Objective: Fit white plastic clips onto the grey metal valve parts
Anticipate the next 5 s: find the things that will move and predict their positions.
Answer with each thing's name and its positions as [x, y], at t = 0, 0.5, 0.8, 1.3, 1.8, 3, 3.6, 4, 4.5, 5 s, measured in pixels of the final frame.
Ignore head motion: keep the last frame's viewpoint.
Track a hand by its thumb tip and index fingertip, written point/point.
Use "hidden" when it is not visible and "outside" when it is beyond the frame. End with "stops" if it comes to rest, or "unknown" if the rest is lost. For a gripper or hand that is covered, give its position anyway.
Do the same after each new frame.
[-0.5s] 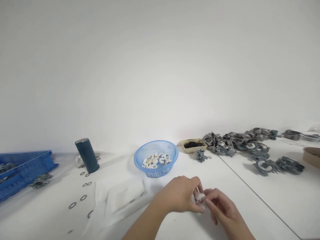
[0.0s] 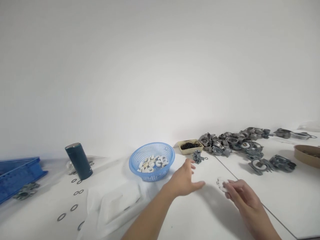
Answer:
white plastic C-shaped clip: [222, 185] [222, 185] [222, 186] [217, 186] [182, 178] [179, 173] [180, 173] [180, 173] [179, 172] [179, 179]
grey metal valve body: [198, 157] [198, 157] [199, 160] [184, 203] [175, 199] [173, 201] [170, 196] [172, 192] [175, 203] [171, 203]
left hand: [207, 188]/[195, 163] [202, 159]/[196, 152] [202, 164]/[197, 159] [189, 213]/[180, 184] [180, 209]/[184, 202] [177, 219]/[171, 190] [168, 204]/[170, 188] [177, 197]/[177, 195] [182, 223]/[178, 196] [179, 225]/[175, 199]
right hand: [227, 186]/[226, 190] [227, 184]/[227, 191] [226, 185]/[227, 193] [221, 193]/[223, 194] [185, 178]/[182, 182] [184, 176]/[181, 178] [183, 177]/[181, 180] [183, 176]/[181, 179] [183, 177]/[181, 179] [182, 183]/[180, 187]

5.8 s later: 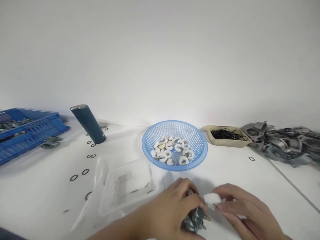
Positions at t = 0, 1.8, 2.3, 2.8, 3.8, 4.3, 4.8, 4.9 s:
white plastic C-shaped clip: [213, 199] hidden hidden hidden [212, 227] [206, 225] [203, 221] [204, 220]
grey metal valve body: [194, 217] [197, 202] [198, 197] [196, 204] [200, 217] [198, 215] [195, 213] [196, 212]
left hand: outside/[207, 213] [196, 211]/[204, 200] [191, 205]/[197, 189] [211, 236]/[199, 194] [198, 238]/[210, 206] outside/[213, 208] outside/[209, 210] outside/[209, 207]

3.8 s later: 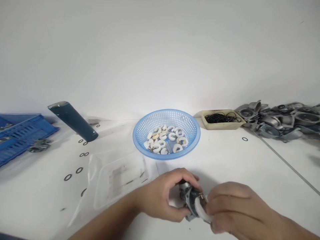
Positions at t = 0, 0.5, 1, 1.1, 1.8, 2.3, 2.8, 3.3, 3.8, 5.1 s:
white plastic C-shaped clip: [201, 209] [196, 207] [194, 203] [195, 203] [197, 204] [193, 216] [192, 214] [185, 227] [187, 228] [190, 235]
grey metal valve body: [191, 200] [190, 198] [187, 196] [187, 196] [187, 198] [189, 208] [187, 208] [184, 207] [187, 209] [187, 211]
left hand: [190, 219]/[201, 189] [203, 235]/[203, 191] [207, 235]/[200, 192] [207, 232]/[200, 190] [207, 232]/[201, 193] [194, 227]/[201, 205] [200, 232]/[198, 207] [188, 231]/[189, 217] [188, 236]/[188, 217] [183, 237]/[185, 220]
right hand: [225, 223]/[215, 227] [222, 227]/[210, 229] [215, 220]/[209, 223] [216, 217]/[207, 220] [214, 201]/[216, 207] [200, 206]/[206, 206] [198, 202]/[204, 207] [197, 215]/[201, 217] [196, 215]/[199, 219] [204, 215]/[205, 222]

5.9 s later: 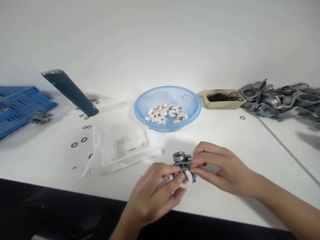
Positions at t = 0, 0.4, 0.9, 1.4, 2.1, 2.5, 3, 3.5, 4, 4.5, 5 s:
white plastic C-shaped clip: [187, 178] [186, 177] [187, 179] [185, 178] [184, 179] [184, 180] [183, 179] [183, 178] stops
left hand: [177, 185]/[184, 175] [178, 182]/[183, 175] [178, 182]/[182, 178] [179, 182]/[181, 178] [180, 183]/[181, 179] [181, 183]/[182, 179] [181, 183]/[179, 177] [182, 184]/[179, 178] [183, 182]/[179, 174] [182, 182]/[180, 174] [182, 185]/[178, 167]
right hand: [193, 169]/[190, 170] [192, 167]/[191, 168] [192, 169]/[190, 170] [194, 167]/[193, 169] [194, 166]/[191, 167] [193, 167]/[190, 168] [190, 166]/[189, 167] [190, 166]/[188, 167] [187, 165]/[186, 170] stops

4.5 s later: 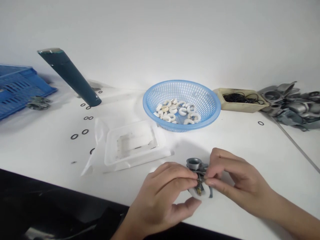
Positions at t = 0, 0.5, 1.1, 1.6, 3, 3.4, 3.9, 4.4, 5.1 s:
grey metal valve body: [198, 175] [197, 176] [197, 176] [197, 176] [199, 181] [200, 182] [201, 185] stops
left hand: [199, 195]/[201, 187] [198, 197]/[199, 179] [198, 204]/[197, 180] [191, 186]/[197, 181] [187, 182]/[196, 184] [188, 184]/[196, 186] [195, 189]/[195, 187] [195, 188]/[195, 186] [191, 187]/[195, 187]
right hand: [205, 179]/[207, 184] [206, 177]/[206, 180] [205, 177]/[205, 180] [201, 176]/[204, 180] [209, 187]/[202, 171] [207, 205]/[195, 158] [192, 198]/[186, 161] [192, 199]/[186, 162] [213, 195]/[212, 186]

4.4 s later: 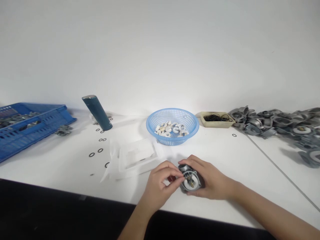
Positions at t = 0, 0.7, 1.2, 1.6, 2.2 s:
right hand: [186, 194]/[179, 163] [197, 183]/[195, 174] [198, 172]/[193, 178] [201, 173]/[192, 178] [198, 196]/[189, 166]

